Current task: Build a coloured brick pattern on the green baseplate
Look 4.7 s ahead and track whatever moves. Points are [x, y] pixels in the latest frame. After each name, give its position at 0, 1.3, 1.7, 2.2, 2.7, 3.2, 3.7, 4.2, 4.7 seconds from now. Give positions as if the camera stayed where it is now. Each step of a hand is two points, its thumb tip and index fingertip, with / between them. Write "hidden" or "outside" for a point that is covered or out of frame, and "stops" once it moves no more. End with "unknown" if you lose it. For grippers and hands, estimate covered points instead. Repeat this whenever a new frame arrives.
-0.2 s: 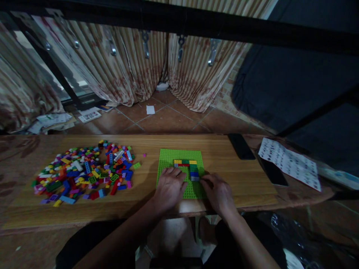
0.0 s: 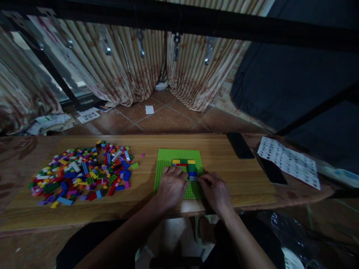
left hand: [188, 182]/[186, 182] [188, 176]/[188, 180] [187, 175]/[187, 178] [175, 166]/[176, 170] [168, 173]/[170, 171] [167, 173]/[171, 170] [167, 173]/[169, 171] [160, 168]/[163, 166] [192, 221]/[186, 207]
right hand: [200, 178]/[199, 180] [198, 176]/[198, 181] [197, 176]/[198, 181] [203, 172]/[201, 177] [192, 172]/[190, 171] [193, 156]/[193, 149] [191, 155]/[194, 148] [192, 154]/[194, 148] [139, 177]/[140, 176]

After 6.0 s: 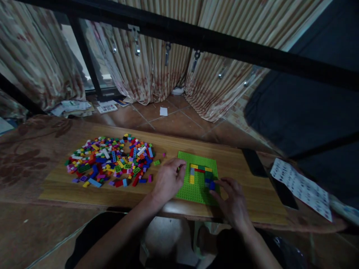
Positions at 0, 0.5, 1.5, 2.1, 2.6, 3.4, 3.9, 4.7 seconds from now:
dark blue brick: [212, 185] [205, 182] [200, 182] [202, 183] [203, 183] [203, 183] [196, 175] [196, 179]
left hand: [183, 167]/[187, 167] [191, 175]/[194, 174] [192, 177]/[194, 176] [201, 188]/[200, 183] [202, 186]/[200, 184] [201, 185]/[199, 186] [195, 177]/[196, 175] [185, 174]/[188, 175]
right hand: [212, 191]/[215, 183] [205, 187]/[204, 179] [204, 185]/[202, 181] [206, 186]/[203, 182] [217, 181]/[214, 180] [208, 182]/[210, 184] [217, 179]/[215, 180] [197, 185]/[198, 180]

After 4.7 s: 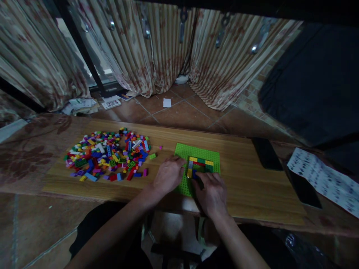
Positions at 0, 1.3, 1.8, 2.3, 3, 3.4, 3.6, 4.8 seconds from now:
green baseplate: [197, 170] [197, 170] [197, 170] [197, 170] [197, 170] [195, 173] [194, 174] [185, 167]
left hand: [181, 168]/[185, 169] [190, 171]/[187, 168] [188, 170]/[185, 162] [188, 170]/[186, 162] [190, 169]/[187, 162] [175, 162]/[175, 157] [173, 168]/[172, 160] [209, 209]/[198, 195]
right hand: [195, 179]/[196, 174] [195, 178]/[195, 172] [195, 177]/[194, 173] [195, 177]/[193, 174] [195, 176]/[196, 168] [223, 167]/[221, 164] [219, 165]/[216, 161] [154, 170]/[155, 165]

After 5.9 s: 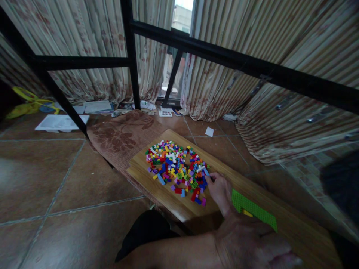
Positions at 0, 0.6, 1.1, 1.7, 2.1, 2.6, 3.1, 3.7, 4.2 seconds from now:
green baseplate: [251, 217] [251, 217] [251, 217] [251, 217] [251, 217] [257, 231] [252, 229] stops
dark blue brick: hidden hidden hidden [174, 163] [216, 191] [290, 242] [263, 227] [256, 224] [267, 229]
left hand: [302, 268]/[270, 257] outside/[269, 256] [288, 236]/[271, 225] [278, 225]/[264, 225] [275, 235]/[267, 231] [241, 205]/[244, 207] [245, 216]/[246, 217] [248, 220]/[247, 221] [248, 221]/[247, 221]
right hand: [208, 175]/[209, 177] [205, 180]/[204, 181] [170, 163]/[169, 162] [172, 162]/[172, 162] unknown

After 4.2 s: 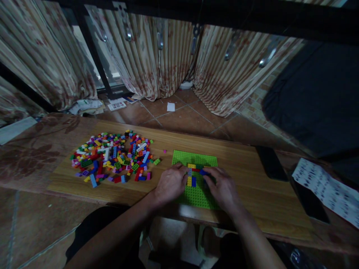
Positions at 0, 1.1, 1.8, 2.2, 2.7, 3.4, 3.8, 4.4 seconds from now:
dark blue brick: [203, 173] [198, 184] [198, 185] [202, 185] stops
left hand: [186, 175]/[189, 175] [193, 181]/[196, 180] [193, 181]/[196, 177] [198, 190]/[201, 183] [200, 188]/[200, 184] [199, 188]/[198, 187] [198, 187]/[197, 188] [195, 180]/[197, 172]
right hand: [205, 176]/[201, 171] [203, 188]/[198, 184] [205, 187]/[200, 183] [218, 184]/[214, 181] [216, 184]/[212, 181] [204, 185]/[200, 187] [204, 185]/[200, 188] [215, 182]/[212, 179]

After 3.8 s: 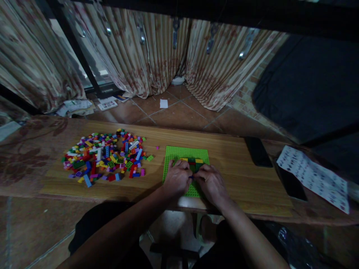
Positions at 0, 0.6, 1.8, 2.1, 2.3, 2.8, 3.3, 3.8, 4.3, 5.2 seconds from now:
orange brick: hidden hidden hidden hidden hidden hidden hidden [130, 153] [173, 158] [188, 162]
left hand: [190, 180]/[190, 180] [186, 173]/[188, 165] [49, 132]/[54, 127] [37, 134]/[42, 129] [39, 134]/[43, 128] [28, 135]/[32, 130] [32, 134]/[36, 129] [106, 139]/[111, 137] [170, 162]/[178, 158] [187, 164]/[190, 162]
right hand: [195, 177]/[192, 180] [205, 173]/[202, 171] [137, 170]/[137, 167] [144, 164]/[145, 160] [146, 162]/[146, 156] [135, 154]/[135, 153] [133, 156]/[133, 154] [129, 148]/[133, 155] [179, 158]/[179, 154] [190, 165]/[188, 164]

